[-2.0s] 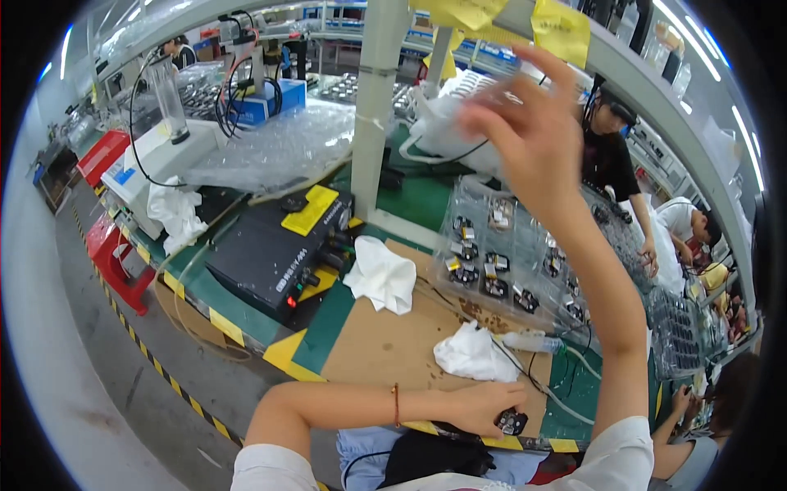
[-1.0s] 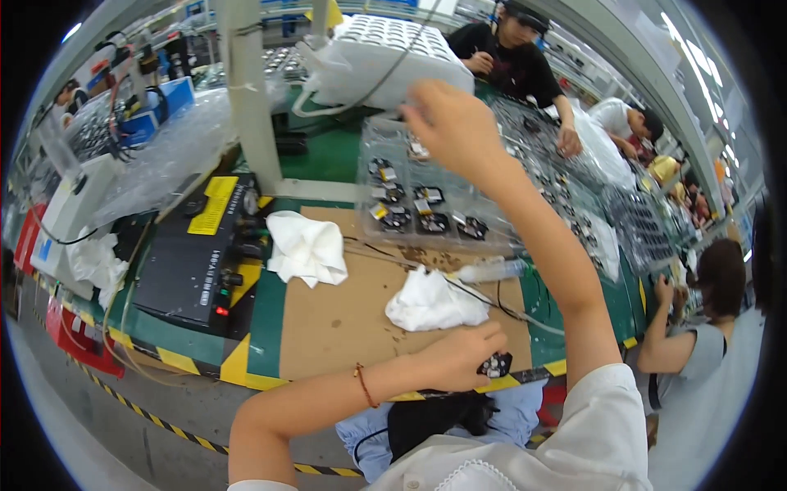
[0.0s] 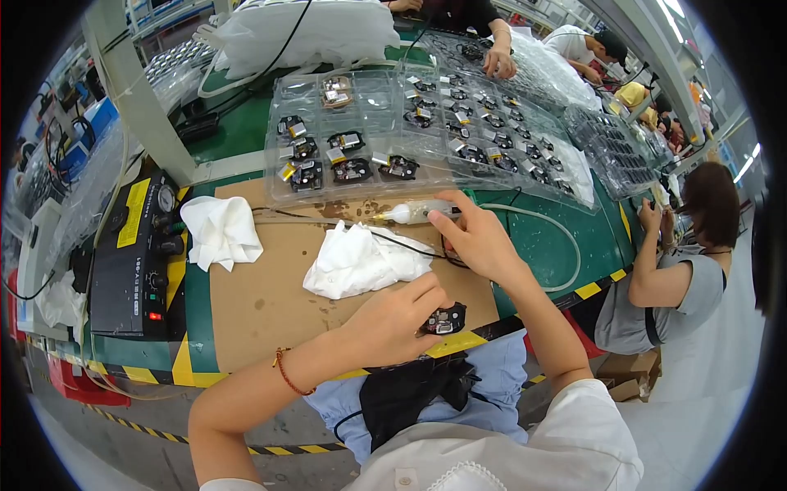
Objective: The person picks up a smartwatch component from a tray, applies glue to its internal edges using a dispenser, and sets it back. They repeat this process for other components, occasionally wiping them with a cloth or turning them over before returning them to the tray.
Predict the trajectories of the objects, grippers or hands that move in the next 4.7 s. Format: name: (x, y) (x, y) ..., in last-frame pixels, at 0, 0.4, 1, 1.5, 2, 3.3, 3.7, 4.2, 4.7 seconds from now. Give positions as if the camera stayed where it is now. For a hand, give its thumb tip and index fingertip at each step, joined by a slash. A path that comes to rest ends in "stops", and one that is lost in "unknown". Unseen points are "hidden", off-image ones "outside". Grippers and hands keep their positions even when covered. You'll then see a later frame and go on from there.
black smartwatch component: (444, 319) (441, 316) (435, 313) (427, 314) (420, 309) (423, 315) (428, 302) (433, 308) (433, 308)
glue dispenser syringe: (421, 212) (489, 216) (549, 215) (511, 197) (509, 210) (528, 224) (495, 219) (488, 262) (480, 263)
left hand: (435, 339)/(448, 305) (432, 335)/(444, 305) (429, 333)/(433, 298) (428, 337)/(420, 301) (422, 333)/(411, 296) (420, 338)/(420, 299) (420, 323)/(429, 284) (433, 330)/(431, 291) (434, 327)/(426, 297)
right hand: (437, 218)/(445, 206) (503, 211)/(505, 204) (560, 219)/(539, 215) (524, 203)/(488, 171) (503, 235)/(495, 199) (516, 229)/(508, 221) (521, 235)/(491, 198) (480, 306)/(479, 257) (464, 307)/(465, 263)

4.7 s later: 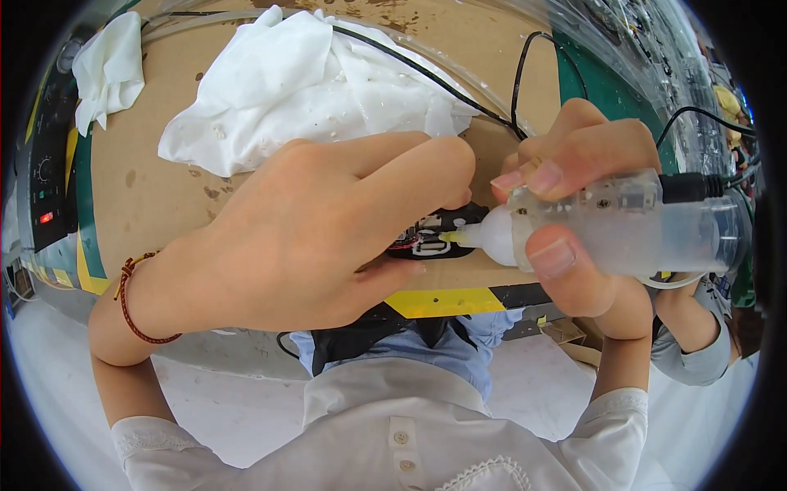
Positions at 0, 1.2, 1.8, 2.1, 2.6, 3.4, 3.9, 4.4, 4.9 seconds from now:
right hand: (505, 297)/(550, 183) (510, 301)/(547, 194) (516, 268)/(544, 179) (517, 272)/(547, 178) (514, 280)/(549, 184) (532, 277)/(566, 190) (538, 279)/(571, 195) (525, 270)/(565, 179) (534, 279)/(572, 184)

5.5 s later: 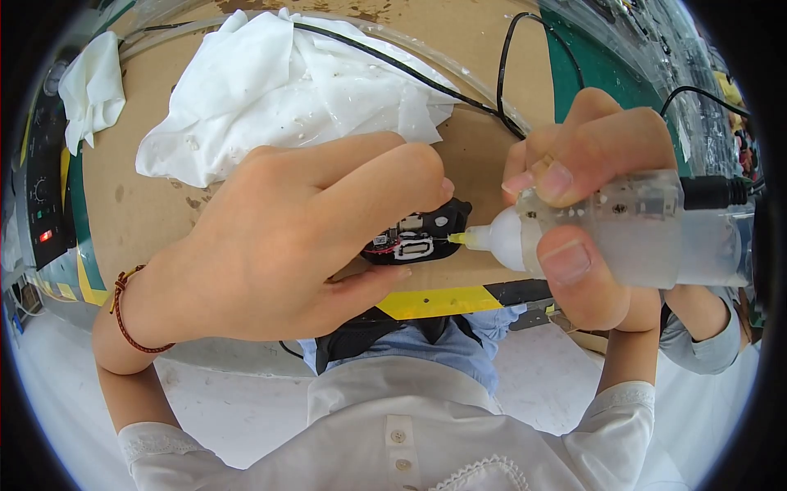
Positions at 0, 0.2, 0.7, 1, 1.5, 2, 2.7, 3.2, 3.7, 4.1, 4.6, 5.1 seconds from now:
glue dispenser syringe: (620, 232) (618, 233) (623, 229) (619, 229) (619, 235) (616, 243) (610, 244) (609, 246) (605, 247) (609, 243) (607, 238) (603, 232)
left hand: (406, 265)/(415, 199) (403, 267)/(416, 198) (406, 268)/(410, 200) (404, 268)/(412, 199) (407, 265)/(412, 200) (398, 261)/(411, 206) (393, 254)/(414, 207) (405, 258)/(409, 208) (410, 265)/(407, 210) (411, 255)/(413, 207) (408, 253)/(405, 220) (402, 252)/(399, 221)
right hand: (526, 273)/(571, 167) (532, 271)/(571, 172) (536, 270)/(574, 174) (525, 278)/(570, 167) (522, 281)/(568, 171) (516, 291)/(564, 175) (509, 287)/(556, 175) (507, 301)/(556, 181) (510, 298)/(551, 182) (508, 290)/(552, 180) (503, 285)/(549, 164) (499, 285)/(544, 162)

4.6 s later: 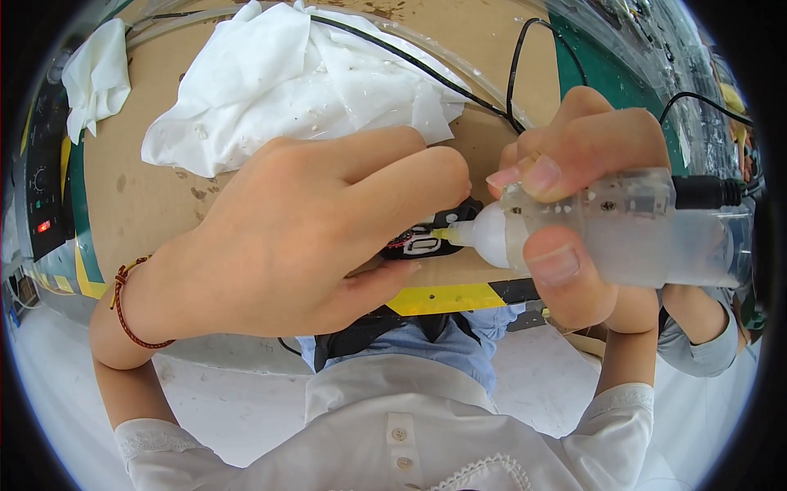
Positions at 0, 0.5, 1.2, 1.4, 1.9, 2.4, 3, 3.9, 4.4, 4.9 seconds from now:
black smartwatch component: (428, 232) (427, 231) (428, 232) (430, 230) (429, 232) (429, 232) (430, 230) (424, 230) (419, 218) (416, 224)
glue dispenser syringe: (610, 231) (606, 225) (615, 233) (618, 237) (611, 251) (602, 270) (597, 278) (597, 290) (602, 273) (608, 255)
left hand: (410, 248)/(408, 213) (404, 247)/(402, 214) (403, 247)/(408, 208) (402, 248)/(420, 203) (415, 259)/(423, 205) (407, 262)/(412, 213) (387, 258)/(406, 212) (382, 252)/(420, 198) (374, 244)/(417, 187) (398, 257)/(418, 185)
right hand: (508, 277)/(553, 158) (503, 277)/(548, 156) (511, 275)/(557, 167) (515, 283)/(558, 176) (505, 295)/(552, 199) (480, 315)/(540, 231) (466, 355)/(521, 257) (486, 342)/(558, 229) (457, 342)/(544, 217) (528, 344)/(586, 207)

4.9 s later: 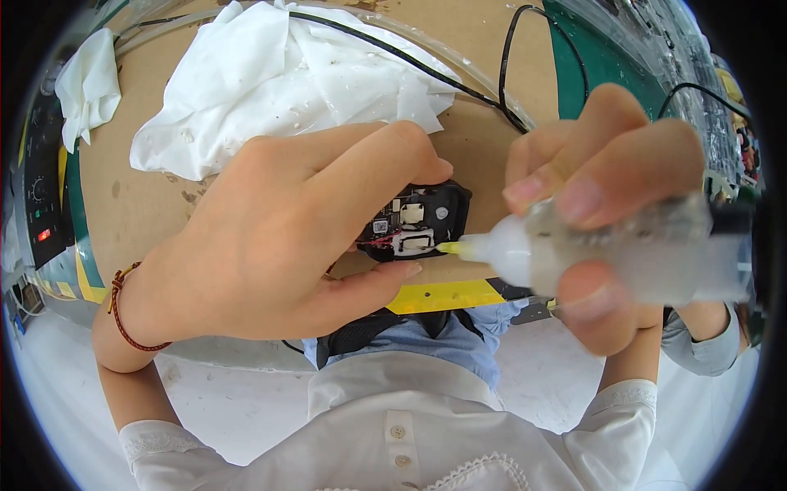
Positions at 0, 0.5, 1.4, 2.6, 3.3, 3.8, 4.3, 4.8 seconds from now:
glue dispenser syringe: (615, 254) (657, 215) (591, 224) (562, 218) (558, 193) (552, 194) (553, 211) (585, 163)
right hand: (528, 350)/(590, 202) (677, 248)/(649, 137) (481, 184)/(570, 137) (460, 191)/(529, 145) (458, 179)/(506, 125) (458, 177)/(505, 124) (461, 186)/(508, 145) (497, 113)/(554, 71)

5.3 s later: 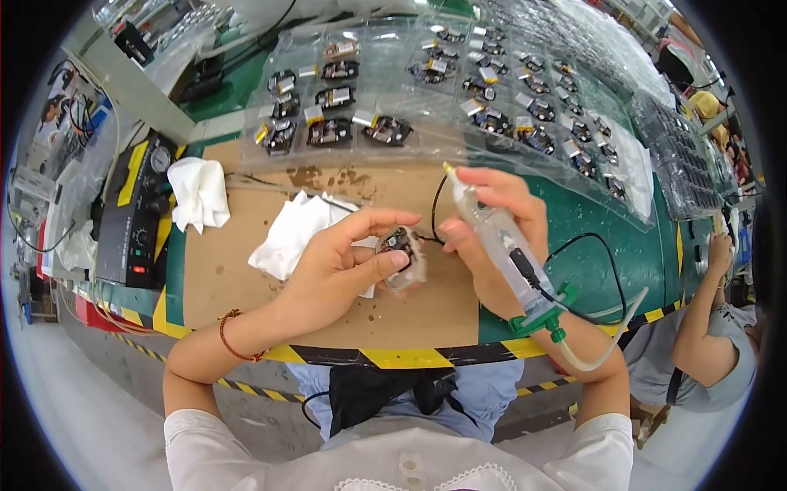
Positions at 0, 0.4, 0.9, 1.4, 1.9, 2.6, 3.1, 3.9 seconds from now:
glue dispenser syringe: (505, 249) (501, 251) (507, 261) (489, 324) (484, 312) (490, 315) (490, 334) (494, 282)
beige smartwatch component: (402, 258) (409, 288) (398, 298) (403, 299) (398, 300) (402, 304) (420, 314) (405, 307)
left hand: (404, 259)/(413, 220) (399, 314)/(420, 258) (397, 318)/(394, 278) (398, 324)/(391, 282) (400, 324)/(390, 281) (397, 325)/(388, 287) (395, 325)/(396, 304) (398, 330)/(386, 293)
right hand: (446, 232)/(478, 189) (446, 241)/(473, 195) (465, 252)/(505, 187) (436, 383)/(447, 296) (444, 371)/(459, 286) (442, 367)/(463, 286) (444, 384)/(463, 307) (438, 339)/(455, 267)

